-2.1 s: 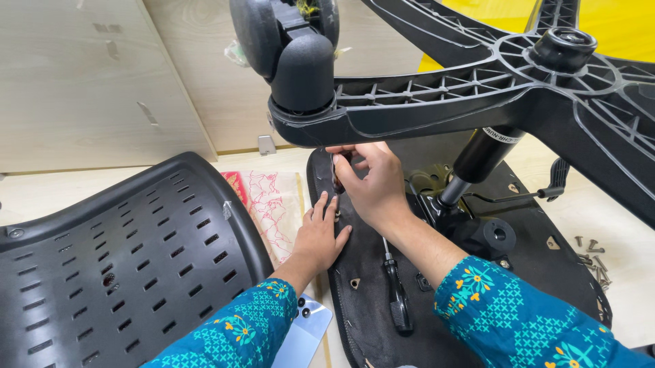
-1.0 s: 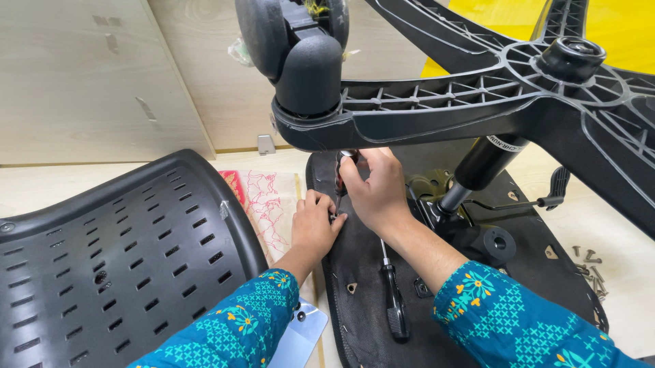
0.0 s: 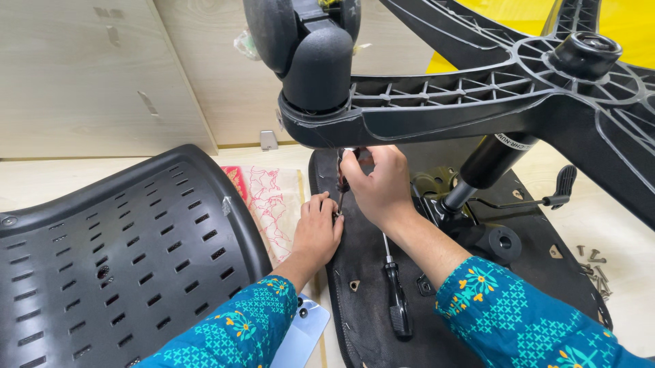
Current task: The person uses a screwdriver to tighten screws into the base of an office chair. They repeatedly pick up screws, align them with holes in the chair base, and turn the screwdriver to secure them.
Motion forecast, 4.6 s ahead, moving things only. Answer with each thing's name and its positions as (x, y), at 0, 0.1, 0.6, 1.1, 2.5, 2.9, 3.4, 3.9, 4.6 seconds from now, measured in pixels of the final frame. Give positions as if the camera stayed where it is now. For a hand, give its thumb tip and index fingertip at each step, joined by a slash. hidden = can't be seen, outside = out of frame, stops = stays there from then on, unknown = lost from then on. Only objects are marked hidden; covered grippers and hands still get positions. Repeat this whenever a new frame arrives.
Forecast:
right hand: (345, 152)/(342, 159) (341, 154)/(341, 153) (343, 154)/(339, 144) (330, 164)/(332, 149) (340, 152)/(340, 142) (332, 155)/(336, 148) (334, 159)/(336, 151) (337, 156)/(340, 147) (342, 151)/(346, 146)

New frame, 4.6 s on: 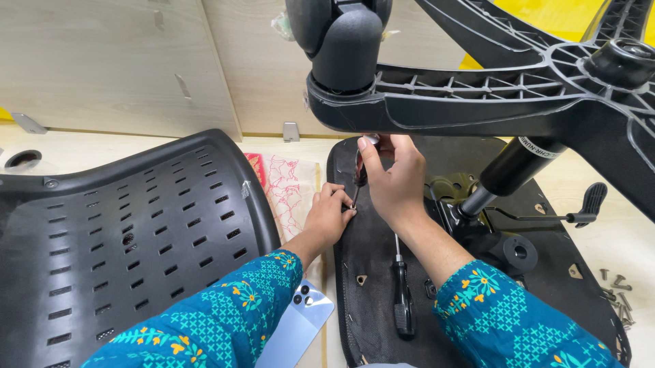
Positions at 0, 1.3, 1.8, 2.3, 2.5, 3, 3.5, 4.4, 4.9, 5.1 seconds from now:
red and black screwdriver: (360, 174) (402, 168) (379, 227) stops
left hand: (352, 215)/(349, 205) (356, 212)/(349, 208) (356, 206)/(345, 202) (359, 207)/(341, 198) (344, 211)/(345, 197) (345, 210)/(338, 201) (358, 204)/(338, 198) (358, 205)/(336, 207) (347, 210)/(347, 208) (353, 215)/(343, 206)
right hand: (363, 141)/(367, 137) (425, 148)/(442, 154) (391, 243)/(391, 227) (382, 245)/(383, 228) (382, 246)/(382, 228) (380, 247)/(381, 230) (381, 247)/(381, 230) stops

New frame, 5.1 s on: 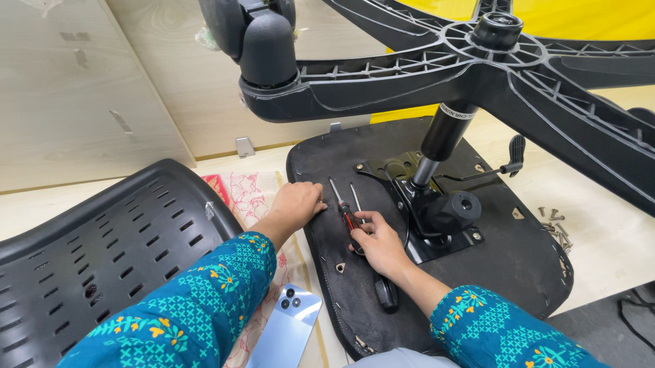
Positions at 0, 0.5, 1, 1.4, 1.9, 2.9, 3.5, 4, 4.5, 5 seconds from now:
left hand: (324, 208)/(314, 201) (327, 213)/(312, 196) (320, 206)/(314, 201) (326, 205)/(318, 197) (331, 197)/(318, 189) (329, 202)/(316, 202) (330, 203)/(317, 199) (324, 205)/(321, 200) (328, 203)/(321, 194) (328, 206)/(321, 202)
right hand: (354, 232)/(357, 216) (355, 232)/(358, 216) (345, 238)/(353, 217) (337, 247)/(348, 216) (329, 243)/(345, 212) (332, 244)/(347, 212) (330, 228)/(348, 213) stops

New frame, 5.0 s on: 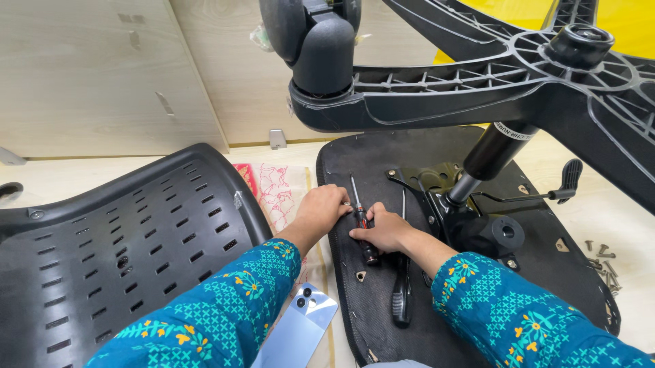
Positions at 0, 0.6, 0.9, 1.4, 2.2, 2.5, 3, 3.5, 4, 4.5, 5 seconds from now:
red and black screwdriver: (361, 219) (361, 219) (362, 218) (361, 217) (363, 219) (362, 219) (360, 218) (361, 218) (363, 217) (388, 211) (431, 251)
small metal screw: (347, 204) (347, 203) (347, 203) (344, 205) (346, 204) (347, 205) (344, 205) (345, 202) (343, 203) (364, 217) (399, 254)
left hand: (350, 210)/(344, 205) (354, 201)/(346, 195) (346, 210)/(347, 203) (348, 212)/(345, 196) (352, 211)/(346, 197) (348, 211)/(348, 205) (350, 211)/(343, 202) (348, 208)/(340, 208) (344, 201)/(337, 201) (367, 225)/(359, 220) (399, 269)/(387, 244)
right hand: (351, 234)/(371, 219) (352, 235)/(371, 218) (352, 234)/(371, 220) (351, 235)/(371, 220) (354, 235)/(373, 220) (354, 235)/(373, 220) (353, 236)/(372, 221) (353, 235)/(372, 221) (359, 231)/(375, 220) (361, 220)/(375, 230) (403, 256)/(420, 269)

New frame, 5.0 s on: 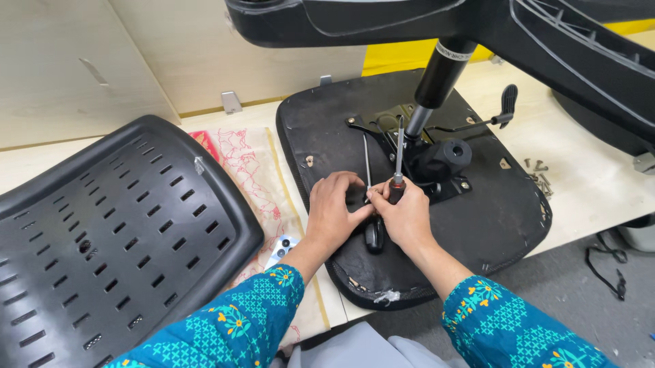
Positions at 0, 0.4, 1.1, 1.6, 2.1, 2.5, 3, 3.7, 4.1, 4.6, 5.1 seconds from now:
red and black screwdriver: (397, 184) (435, 199) (529, 204) (580, 201) (562, 191) (549, 180) (549, 161) (388, 167) (361, 150) (375, 111) (365, 88)
black-handled screwdriver: (372, 202) (372, 202) (385, 202) (402, 207) (412, 200) (415, 204) (415, 205) (358, 187) stops
small metal screw: (368, 192) (404, 202) (501, 202) (545, 201) (536, 197) hidden hidden hidden hidden hidden hidden
left hand: (370, 206)/(357, 186) (378, 210)/(350, 182) (385, 199)/(361, 191) (389, 199)/(367, 197) (401, 208)/(373, 204) (405, 212)/(374, 209) (393, 197)/(368, 198) (368, 182)/(334, 164) (375, 180)/(337, 154) (373, 187)/(363, 162) (378, 187)/(362, 161)
right hand: (372, 193)/(389, 202) (409, 206)/(421, 213) (502, 206)/(512, 211) (553, 201)/(560, 204) (544, 198)/(548, 198) (535, 189)/(537, 190) (528, 170)/(543, 176) (379, 191)/(375, 163) (368, 166)/(358, 137) (378, 110)/(380, 95) (368, 84)/(370, 70)

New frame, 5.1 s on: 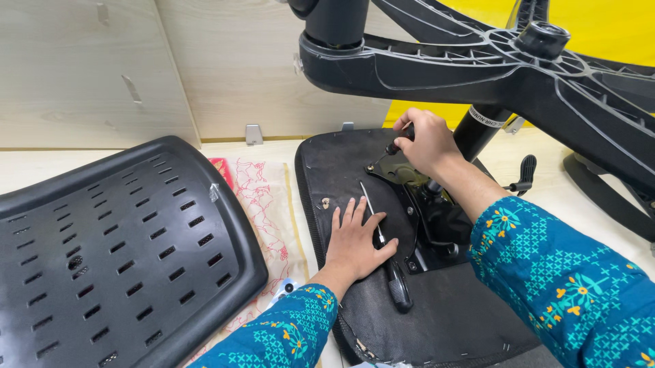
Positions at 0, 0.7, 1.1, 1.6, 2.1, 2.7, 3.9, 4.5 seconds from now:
red and black screwdriver: (395, 145) (391, 143) stops
left hand: (396, 243)/(381, 213) (395, 242)/(381, 213) (394, 241)/(380, 212) (394, 241)/(380, 213) (395, 240)/(380, 213) (395, 239)/(381, 212) (387, 232)/(377, 210) (388, 232)/(377, 211)
right hand: (398, 142)/(402, 130) (389, 127)/(399, 122) (384, 132)/(383, 115) (386, 128)/(383, 110) (383, 127)/(382, 109) (377, 121)/(388, 113) (384, 138)/(379, 119) (385, 130)/(384, 113)

